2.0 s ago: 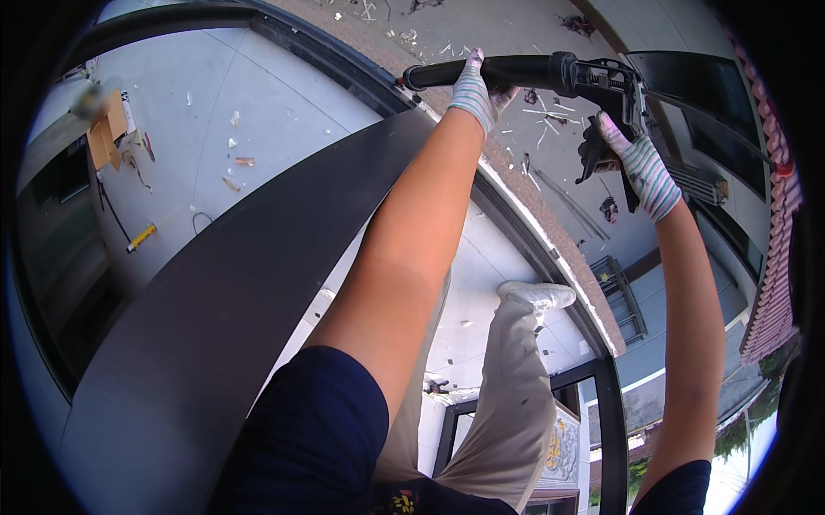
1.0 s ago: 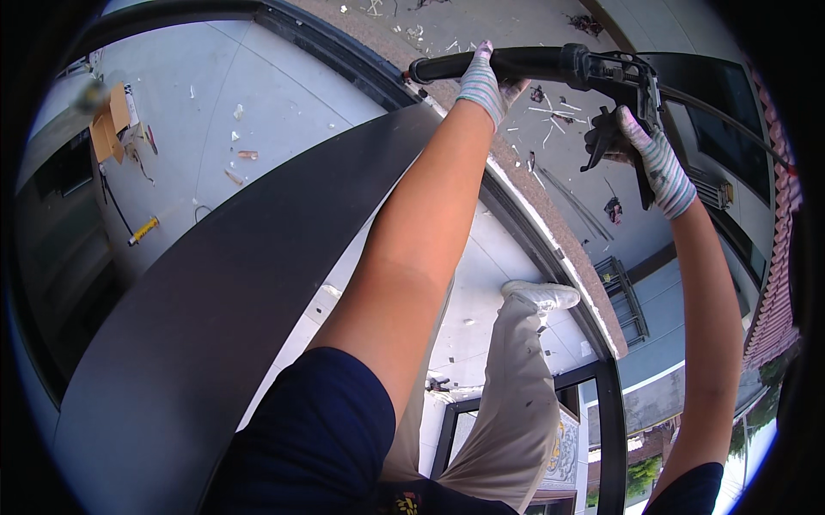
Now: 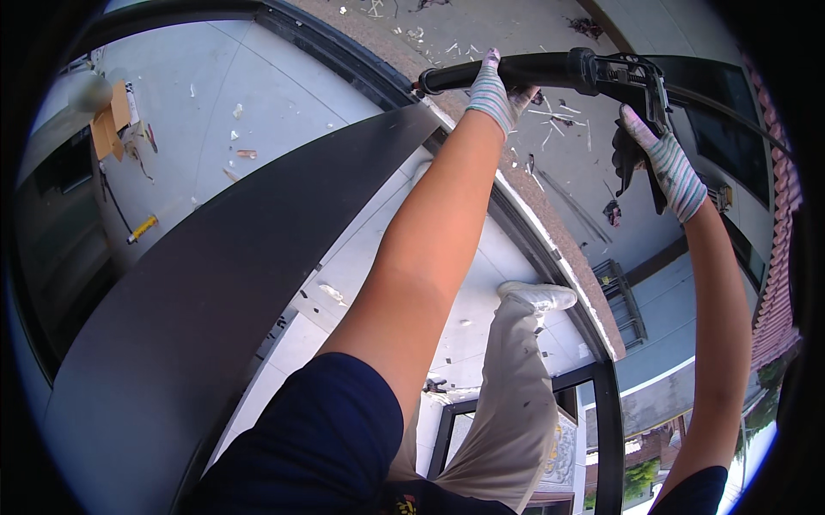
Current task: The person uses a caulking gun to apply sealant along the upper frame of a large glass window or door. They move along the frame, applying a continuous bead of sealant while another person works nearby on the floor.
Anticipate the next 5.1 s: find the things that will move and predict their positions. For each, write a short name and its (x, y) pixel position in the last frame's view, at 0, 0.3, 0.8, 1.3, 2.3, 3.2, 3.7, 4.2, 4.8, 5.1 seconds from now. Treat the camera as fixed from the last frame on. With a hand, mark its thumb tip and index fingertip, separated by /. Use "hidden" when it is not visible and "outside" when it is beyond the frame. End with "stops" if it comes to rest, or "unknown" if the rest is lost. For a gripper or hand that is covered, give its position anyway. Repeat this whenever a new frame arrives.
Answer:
black caulking gun: (576, 71) (581, 83) (599, 103) (618, 130) (635, 172) (645, 203) (650, 225) (651, 240) (655, 265) (659, 273)
left hand: (487, 48)/(502, 65) (493, 55)/(506, 71) (512, 72)/(522, 86) (535, 94)/(545, 107) (559, 130)/(565, 140) (574, 157)/(578, 166) (586, 180)/(591, 187) (591, 193)/(593, 199) (602, 216)/(600, 219) (609, 228)/(608, 229)
right hand: (622, 109)/(619, 139) (634, 118)/(614, 142) (641, 144)/(637, 173) (656, 172)/(650, 199) (664, 217)/(662, 232) (676, 247)/(664, 257) (674, 270)/(667, 283) (674, 289)/(659, 283) (673, 309)/(661, 314) (674, 314)/(662, 319)

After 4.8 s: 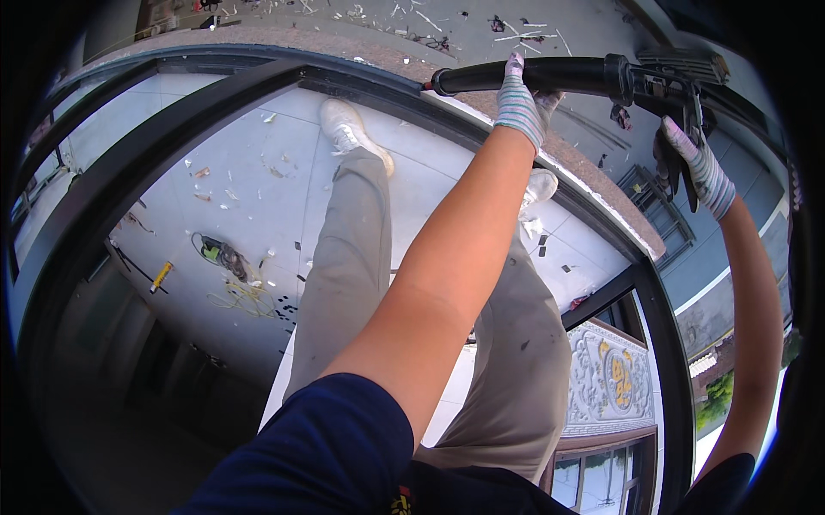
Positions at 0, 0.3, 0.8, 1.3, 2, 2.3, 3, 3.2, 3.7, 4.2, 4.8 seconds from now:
black caulking gun: (611, 77) (627, 90) (634, 97) (651, 114) (661, 130) (667, 141) (676, 158) (679, 164) (686, 179) (688, 184) (694, 197)
left hand: (508, 52)/(524, 65) (528, 62)/(542, 73) (537, 66)/(544, 78) (560, 80)/(569, 88) (575, 94)/(583, 98) (588, 104)/(593, 109) (600, 121)/(605, 125) (607, 128)/(610, 131) (617, 139)/(620, 142) (622, 146)/(624, 148) (633, 158)/(637, 161)
right hand: (663, 118)/(658, 142) (675, 133)/(667, 156) (685, 141)/(670, 157) (695, 155)/(687, 179) (701, 176)/(686, 186) (705, 183)/(694, 196) (710, 205)/(692, 204) (711, 209)/(696, 209) (712, 221)/(702, 226) (717, 232)/(699, 222) (718, 237)/(708, 241)

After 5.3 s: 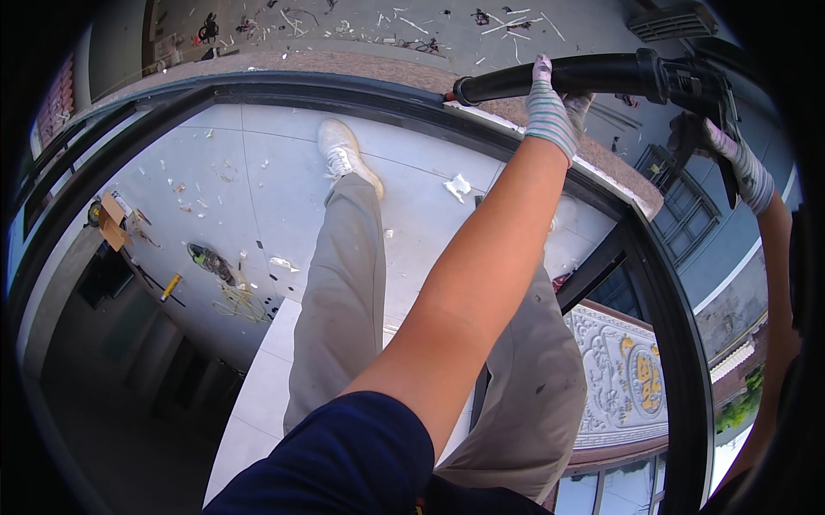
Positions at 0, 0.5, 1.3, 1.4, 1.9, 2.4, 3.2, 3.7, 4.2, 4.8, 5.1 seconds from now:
black caulking gun: (646, 75) (665, 90) (685, 120) (687, 121) (703, 144) (710, 155) (722, 182) (728, 196) (732, 201) (738, 215) (740, 217)
left hand: (534, 54)/(555, 64) (558, 65)/(578, 75) (591, 86)/(603, 94) (593, 87)/(604, 95) (614, 104)/(623, 113) (629, 118)/(637, 126) (648, 140)/(654, 144) (663, 154)/(667, 155) (668, 160)/(673, 164) (684, 177)/(686, 178) (688, 180)/(687, 181)
right hand: (702, 120)/(686, 125) (715, 133)/(708, 147) (732, 167)/(717, 160) (733, 167)/(718, 161) (741, 191)/(730, 192) (745, 208)/(734, 196) (749, 230)/(740, 220) (750, 238)/(746, 231) (755, 246)/(749, 233) (755, 256)/(752, 251) (755, 259)/(752, 251)

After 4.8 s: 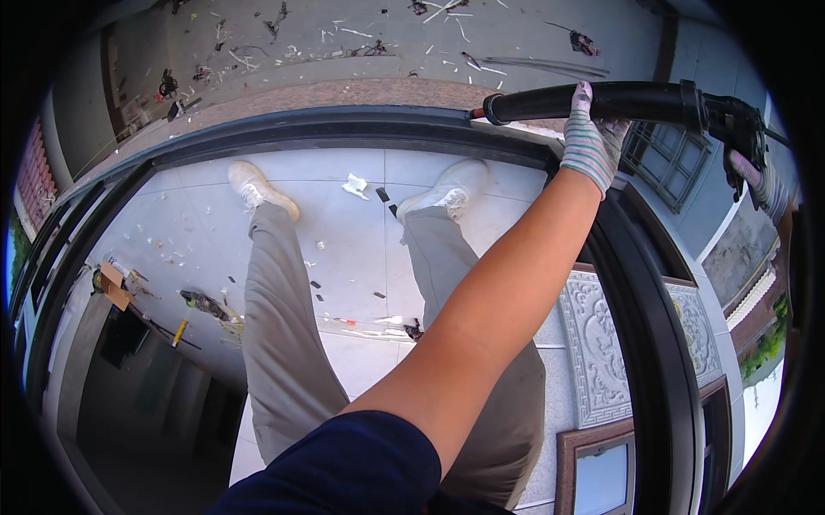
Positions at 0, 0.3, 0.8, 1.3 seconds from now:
black caulking gun: (683, 104) (689, 107) (700, 119) (715, 135)
left hand: (578, 81)/(594, 85) (586, 83)/(598, 88) (600, 91)/(613, 96) (620, 103)/(632, 109)
right hand: (728, 153)/(726, 151) (731, 159)/(727, 153) (738, 164)/(729, 147) (745, 180)/(742, 178)

